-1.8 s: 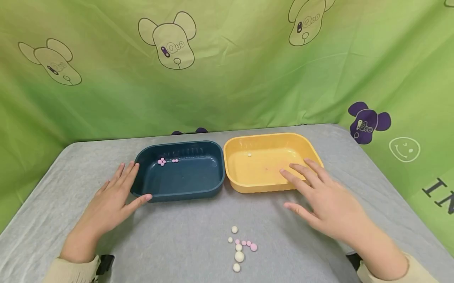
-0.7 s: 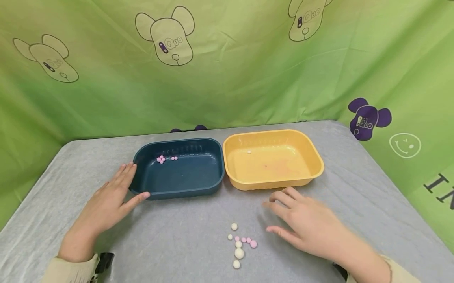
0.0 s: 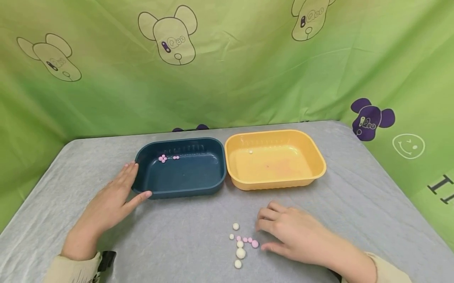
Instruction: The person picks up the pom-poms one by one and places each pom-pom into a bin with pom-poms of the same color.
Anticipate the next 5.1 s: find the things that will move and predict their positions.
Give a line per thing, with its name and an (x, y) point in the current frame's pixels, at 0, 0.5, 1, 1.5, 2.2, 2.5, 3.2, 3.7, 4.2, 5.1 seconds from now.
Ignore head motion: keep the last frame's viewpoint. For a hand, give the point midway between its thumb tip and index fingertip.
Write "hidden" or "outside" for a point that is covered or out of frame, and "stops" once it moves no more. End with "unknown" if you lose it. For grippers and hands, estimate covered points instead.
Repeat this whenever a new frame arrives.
large pink pom-pom: (255, 244) (255, 244) (255, 244) (255, 244) (257, 249) (257, 248) (256, 243) (258, 236) (254, 231) (237, 222)
right hand: (271, 242) (268, 248) (270, 253) (269, 257) (268, 253) (269, 251) (268, 247) (268, 241) (264, 235) (249, 227)

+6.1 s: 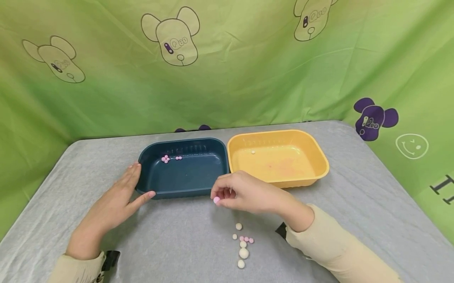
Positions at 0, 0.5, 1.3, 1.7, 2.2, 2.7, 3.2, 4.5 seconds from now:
large pink pom-pom: (216, 200) (213, 180) (209, 172) (198, 166) stops
right hand: (228, 203) (223, 183) (219, 173) (221, 171) (224, 173) (227, 178) (229, 185) (234, 202)

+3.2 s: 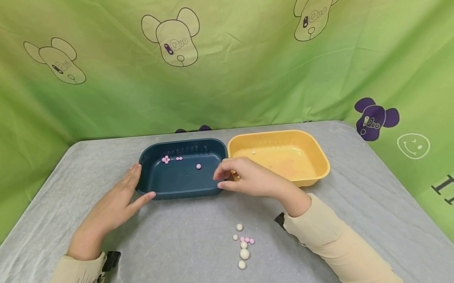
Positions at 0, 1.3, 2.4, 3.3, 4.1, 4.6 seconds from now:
right hand: (229, 185) (234, 202) (245, 214) (254, 224) (263, 230) (264, 236)

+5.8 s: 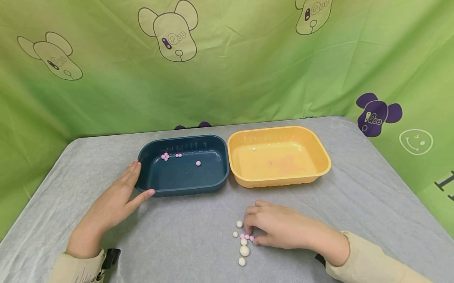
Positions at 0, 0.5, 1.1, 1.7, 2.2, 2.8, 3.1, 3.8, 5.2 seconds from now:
small pink pom-pom: (252, 238) (251, 241) (251, 239) (253, 238) (253, 239) (251, 235) (248, 232) (242, 225) (219, 208)
right hand: (264, 242) (263, 246) (264, 243) (266, 243) (267, 242) (264, 239) (261, 235) (255, 227) (233, 212)

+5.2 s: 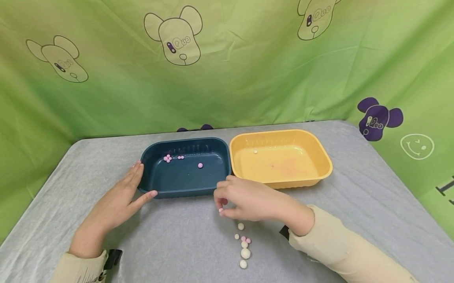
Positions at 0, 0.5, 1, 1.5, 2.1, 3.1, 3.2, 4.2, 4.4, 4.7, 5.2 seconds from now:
small pink pom-pom: (221, 210) (214, 198) (212, 188) (210, 181) (210, 175) (195, 187) stops
right hand: (235, 213) (228, 202) (225, 191) (222, 183) (221, 177) (221, 177) (221, 176) (224, 179) (224, 180) stops

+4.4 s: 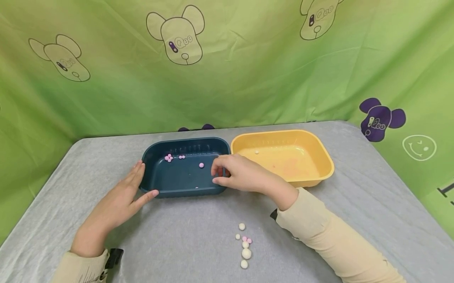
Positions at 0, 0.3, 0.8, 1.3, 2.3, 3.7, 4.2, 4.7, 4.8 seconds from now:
right hand: (225, 180) (226, 181) (228, 183) (231, 186) (241, 197) (256, 212) (260, 216) (263, 224) (263, 226)

